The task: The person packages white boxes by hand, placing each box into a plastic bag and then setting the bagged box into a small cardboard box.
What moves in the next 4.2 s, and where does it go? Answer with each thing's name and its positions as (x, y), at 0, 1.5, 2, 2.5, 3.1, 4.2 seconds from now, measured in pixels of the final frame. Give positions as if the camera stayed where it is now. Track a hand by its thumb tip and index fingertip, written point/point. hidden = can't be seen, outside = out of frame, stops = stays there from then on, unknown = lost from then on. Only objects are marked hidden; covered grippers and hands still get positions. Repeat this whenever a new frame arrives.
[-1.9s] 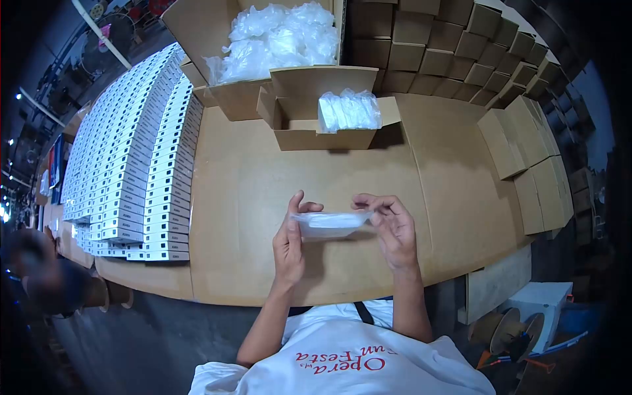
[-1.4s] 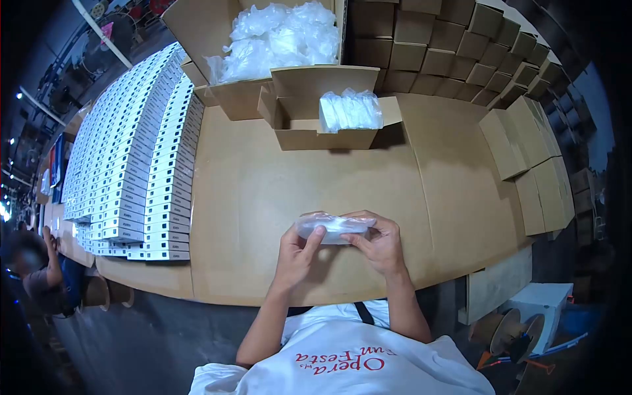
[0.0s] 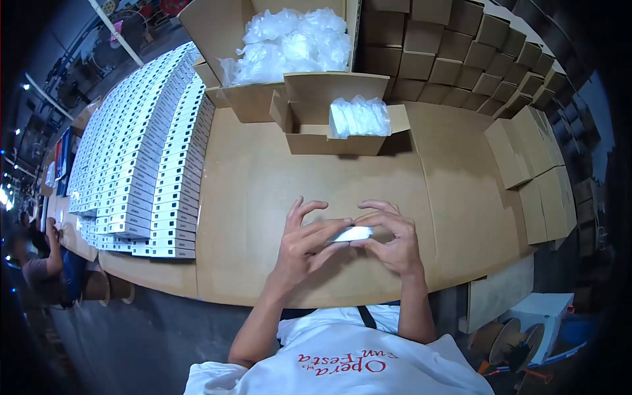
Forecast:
white box in clear plastic bag: (348, 234) (329, 110) (323, 120) stops
white box with logo: hidden hidden (197, 44) (197, 43) (200, 126) (375, 113)
left hand: (342, 245)/(346, 219) (181, 66)/(178, 60) (191, 48)/(192, 43) (193, 45)/(193, 44) (201, 159)/(189, 148) (314, 10)/(310, 4)
right hand: (354, 243)/(358, 226) (329, 125)/(332, 118) (325, 131)/(333, 130) (319, 147)/(329, 126) (286, 195)/(290, 160) (371, 131)/(365, 123)

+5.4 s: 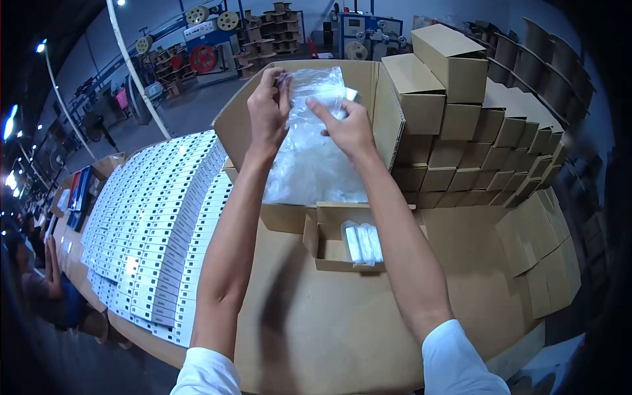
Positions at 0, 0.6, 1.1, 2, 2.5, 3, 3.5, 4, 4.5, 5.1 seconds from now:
white box with logo: (343, 103) (384, 290) (396, 337) (385, 345) (392, 347) (409, 336) (399, 345) (381, 353) (370, 349) (352, 333)
clear plastic bag: (314, 97) (365, 296) (367, 356) (358, 364) (360, 360) (354, 353) (364, 362) (362, 362) (366, 358) (356, 360)
left hand: (287, 78)/(282, 74) (348, 306)/(344, 301) (359, 352)/(360, 349) (356, 351)/(348, 347) (345, 339)/(329, 324) (357, 363)/(342, 344) (363, 371)/(354, 354) (363, 368)/(354, 348) (365, 368)/(356, 344) (333, 349)/(342, 339)
right hand: (321, 98)/(323, 113) (385, 303)/(373, 304) (385, 357)/(379, 355) (375, 362)/(380, 357) (379, 363)/(384, 359) (409, 347)/(403, 340) (405, 352)/(432, 334) (399, 352)/(389, 353) (403, 347)/(379, 341) (389, 345)/(388, 324)

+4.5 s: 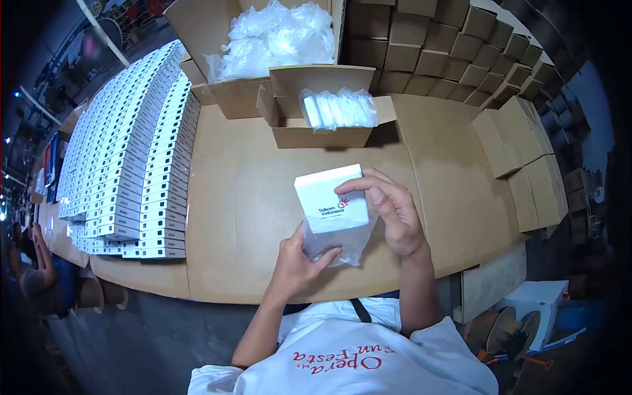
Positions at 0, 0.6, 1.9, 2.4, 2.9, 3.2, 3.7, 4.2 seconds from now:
white box with logo: (332, 199) (318, 206) (328, 228) (328, 230) (325, 229) (323, 232) (329, 234) (310, 224)
clear plastic bag: (337, 237) (326, 241) (328, 227) (327, 227) (324, 226) (323, 230) (329, 235) (306, 225)
left hand: (337, 250)/(324, 220) (297, 225)/(308, 216) (289, 222)/(294, 194) (306, 222)/(312, 222) (292, 214)/(301, 221) (282, 214)/(291, 224) (324, 247)/(320, 226) (302, 234)/(286, 203)
right hand: (372, 192)/(343, 192) (359, 208)/(355, 184) (335, 234)/(340, 209) (354, 224)/(353, 218) (336, 238)/(332, 219) (337, 242)/(341, 223) (339, 244)/(341, 226) (334, 233)/(332, 223)

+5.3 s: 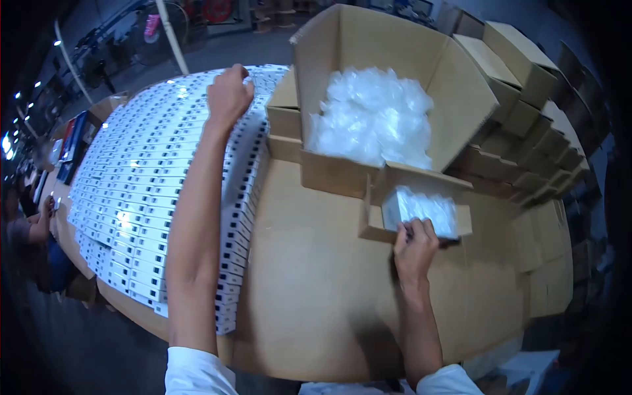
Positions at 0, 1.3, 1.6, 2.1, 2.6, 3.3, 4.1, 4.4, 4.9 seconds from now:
white box with logo: (247, 81) (234, 79) (367, 254) (449, 254) (464, 236) (432, 92) (423, 262) (425, 305) (437, 302)
clear plastic bag: hidden hidden hidden hidden (428, 76) (373, 59) (402, 252) (404, 299) (412, 325)
left hand: (249, 82)/(242, 75) (227, 99)/(215, 88) (353, 284)/(360, 278) (416, 144)/(430, 133) (422, 74)/(413, 74) (357, 54)/(358, 70) (376, 253)/(380, 262) (379, 294)/(382, 301) (405, 315)/(400, 310)
right hand: (401, 226)/(405, 226) (374, 273)/(389, 231) (396, 284)/(393, 242) (449, 264)/(441, 260) (462, 247)/(456, 242) (410, 92)/(412, 96) (420, 268)/(411, 269) (414, 321)/(414, 313) (425, 322)/(421, 318)

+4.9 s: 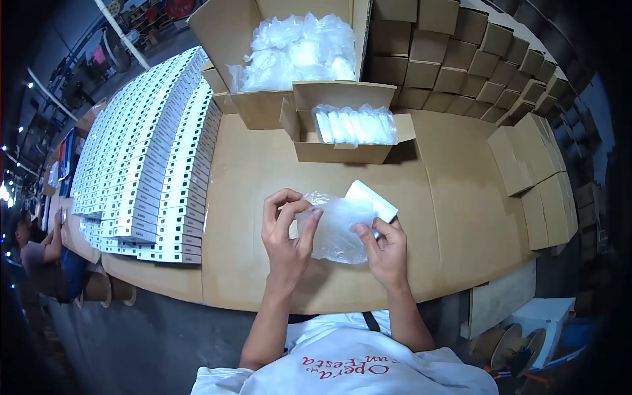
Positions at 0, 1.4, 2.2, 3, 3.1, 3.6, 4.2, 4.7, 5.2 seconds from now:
white box with logo: (370, 206) (373, 213) (363, 208) (331, 211) (330, 212) (333, 234) (333, 233) (332, 232) (335, 237)
clear plastic bag: (336, 229) (331, 227) (339, 240) (331, 245) (330, 244) (331, 233) (332, 234) (330, 229) (333, 235)
left hand: (318, 213)/(308, 205) (338, 242)/(318, 210) (341, 249)/(326, 227) (306, 223)/(315, 212) (302, 221)/(315, 212) (301, 226)/(314, 207) (330, 235)/(329, 220) (310, 222)/(317, 218) (297, 218)/(306, 228)
right hand: (356, 228)/(355, 226) (367, 230)/(365, 223) (371, 212)/(389, 189) (361, 228)/(360, 217) (361, 227)/(358, 221) (367, 225)/(366, 221) (344, 242)/(345, 227) (357, 244)/(354, 234) (345, 246)/(350, 227)

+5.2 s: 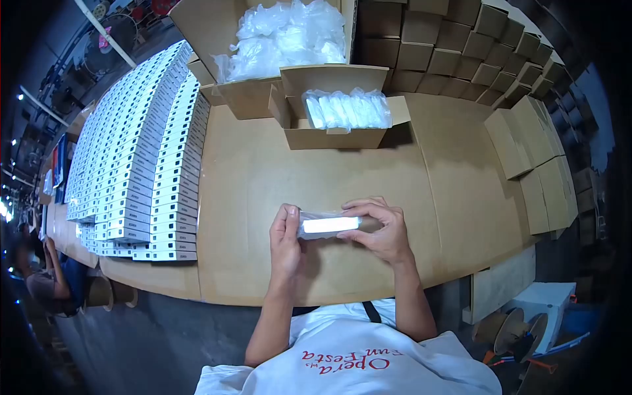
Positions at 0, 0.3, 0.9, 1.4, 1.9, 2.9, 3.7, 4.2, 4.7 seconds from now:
white box with logo: (331, 226) (340, 221) (325, 229) (314, 102) (309, 106) (303, 117) stops
clear plastic bag: (329, 224) (334, 220) (322, 230) (312, 99) (309, 102) (303, 116) stops
white box with logo: hidden hidden hidden hidden hidden (202, 40) (130, 48) (316, 147) (347, 129)
left hand: (290, 208)/(300, 217) (300, 216)/(285, 200) (318, 239)/(311, 211) (165, 80)/(159, 72) (174, 60)/(170, 57) (195, 41)/(201, 31) (132, 63)/(120, 62) (298, 187)/(293, 159) (325, 16)/(322, 8)
right hand: (341, 235)/(346, 215) (350, 230)/(359, 213) (341, 242)/(342, 231) (319, 120)/(325, 114) (306, 118)/(308, 110) (299, 136)/(303, 117) (260, 159)/(277, 101) (323, 149)/(312, 146) (348, 139)/(339, 132)

